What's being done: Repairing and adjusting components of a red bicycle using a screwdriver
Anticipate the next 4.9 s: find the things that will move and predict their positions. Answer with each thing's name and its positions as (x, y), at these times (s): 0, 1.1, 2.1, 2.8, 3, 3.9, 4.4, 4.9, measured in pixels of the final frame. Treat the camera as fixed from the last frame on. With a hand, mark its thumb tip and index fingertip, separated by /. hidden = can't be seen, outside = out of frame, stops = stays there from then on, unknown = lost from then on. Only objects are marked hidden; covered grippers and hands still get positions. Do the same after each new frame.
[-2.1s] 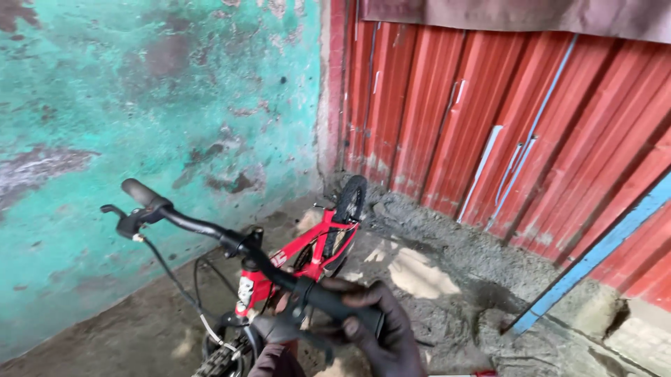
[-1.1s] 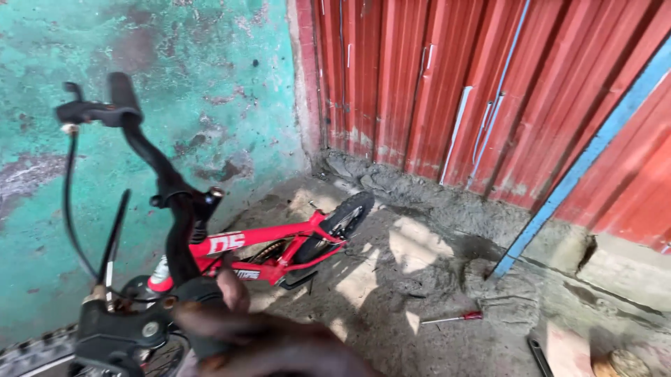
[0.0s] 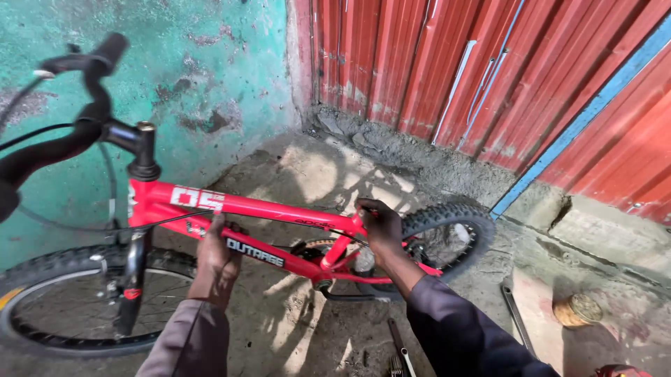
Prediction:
red bicycle: (257, 225) (284, 238) (274, 238) (261, 239) (259, 237) (257, 243) stops
left hand: (221, 214)/(223, 222) (261, 246)/(249, 253) (345, 259)/(345, 244) (328, 243)/(324, 249) (316, 253)/(317, 246) (334, 260)/(334, 234) (337, 260)/(333, 234) (342, 261)/(330, 239)
right hand: (355, 212)/(356, 201) (364, 243)/(361, 238) (366, 249)/(361, 243) (359, 257)/(349, 244) (351, 258)/(342, 241) (396, 273)/(390, 255) (376, 250)/(372, 238) (339, 233)/(338, 238)

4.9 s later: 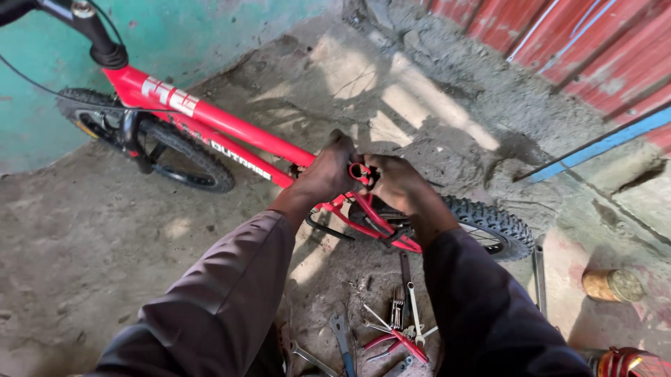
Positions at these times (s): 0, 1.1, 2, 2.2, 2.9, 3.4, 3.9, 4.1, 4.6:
red bicycle: (257, 149) (255, 144) (266, 140) (267, 142) (297, 153) (301, 154) (303, 152) (298, 150) (297, 157)
left hand: (361, 191)/(352, 163) (363, 190)/(354, 163) (377, 176)/(369, 157) (375, 177)/(375, 162) (356, 210)/(352, 217) (388, 212)/(389, 216) (409, 238)/(401, 235) (389, 235)/(380, 220) (385, 250)/(393, 248)
right hand: (365, 157)/(362, 163) (359, 152)/(367, 169) (386, 167)/(388, 165) (373, 168)/(378, 158) (395, 181)/(394, 170) (397, 178)/(396, 166) (398, 179)/(397, 167) (400, 180)/(399, 170) (410, 186)/(406, 178)

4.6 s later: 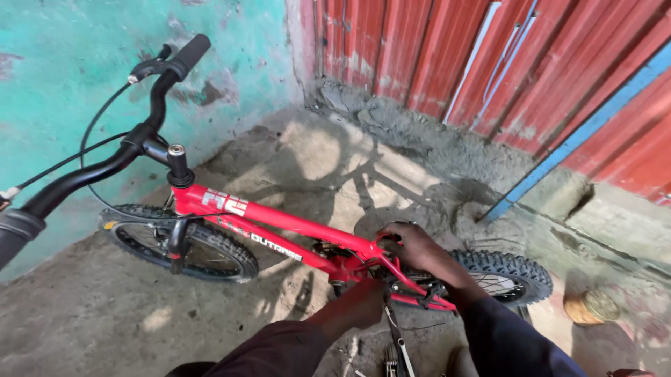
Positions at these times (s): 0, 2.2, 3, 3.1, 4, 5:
left hand: (375, 305)/(382, 301) (405, 266)/(404, 261) (400, 261)/(406, 248) (400, 260)/(406, 248) (415, 267)/(413, 264) (409, 259)/(409, 259)
right hand: (386, 242)/(382, 235) (440, 266)/(435, 267) (416, 251)/(417, 256) (411, 251)/(412, 256) (437, 223)/(430, 226) (425, 317)/(415, 289)

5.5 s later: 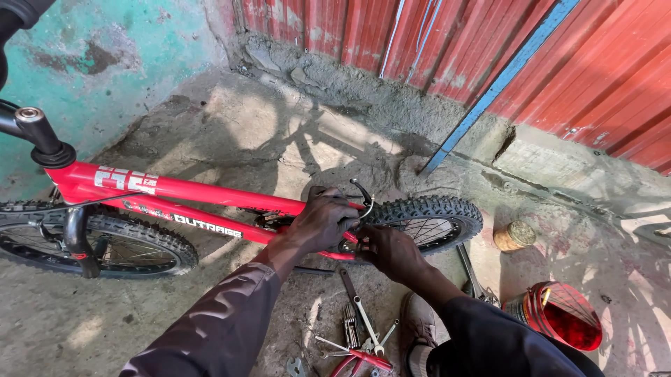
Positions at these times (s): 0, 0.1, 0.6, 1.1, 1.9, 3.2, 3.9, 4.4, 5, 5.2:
red bicycle: (222, 204) (222, 204) (225, 203) (225, 203) (221, 206) (229, 192) (226, 201) stops
left hand: (356, 224)/(357, 222) (356, 223)/(357, 222) (358, 222)/(358, 221) (360, 223)/(359, 222) (359, 225)/(358, 224) (348, 242)/(341, 245) (351, 248)/(346, 249) stops
right hand: (361, 254)/(361, 245) (359, 250)/(363, 251) (359, 252)/(361, 251) (358, 252)/(363, 250) (357, 239)/(362, 242) (366, 238)/(364, 245) (361, 233)/(359, 236) (360, 235)/(361, 244) (364, 234)/(360, 244) (366, 234)/(360, 244)

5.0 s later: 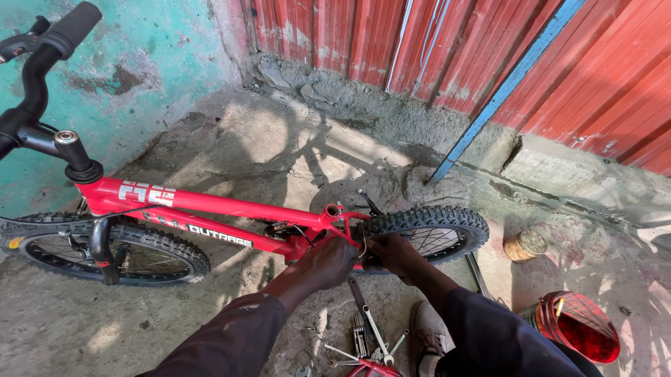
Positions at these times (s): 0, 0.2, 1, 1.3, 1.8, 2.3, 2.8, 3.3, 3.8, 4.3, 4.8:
left hand: (357, 257)/(349, 263) (356, 256)/(350, 258) (358, 260)/(346, 265) (348, 264)/(342, 268) (352, 261)/(346, 263) (355, 265)/(349, 259) (352, 220)/(346, 211) (336, 229)/(334, 213) (331, 229)/(332, 215) stops
right hand: (367, 243)/(363, 253) (369, 243)/(363, 253) (365, 244)/(361, 256) (357, 263)/(363, 263) (363, 264)/(368, 262) (363, 244)/(365, 259) (361, 243)/(364, 257) (378, 218)/(392, 231) (366, 186)/(375, 202) (360, 190)/(367, 197) (360, 199)/(364, 191)

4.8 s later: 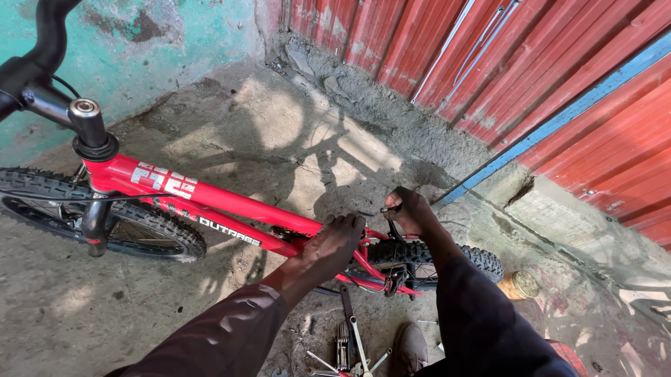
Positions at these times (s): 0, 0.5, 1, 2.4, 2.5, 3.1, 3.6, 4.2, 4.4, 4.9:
red bicycle: (241, 215) (241, 216) (240, 214) (252, 219) (253, 219) (255, 214) (255, 216) (248, 216) stops
left hand: (350, 243)/(357, 226) (347, 244)/(357, 226) (347, 243)/(356, 226) (377, 299)/(374, 291) (374, 300)/(374, 290) (374, 294)/(371, 286) (397, 285)/(383, 268) (381, 197)/(383, 212) (385, 195)/(388, 212) (386, 192)/(387, 212)
right hand: (382, 213)/(388, 205) (386, 206)/(390, 205) (385, 209)/(392, 211) (398, 301)/(400, 288) (397, 304)/(399, 288) (421, 312)/(422, 234) (397, 312)/(406, 239) (390, 291)/(407, 240) (391, 281)/(408, 230) (397, 278)/(408, 230)

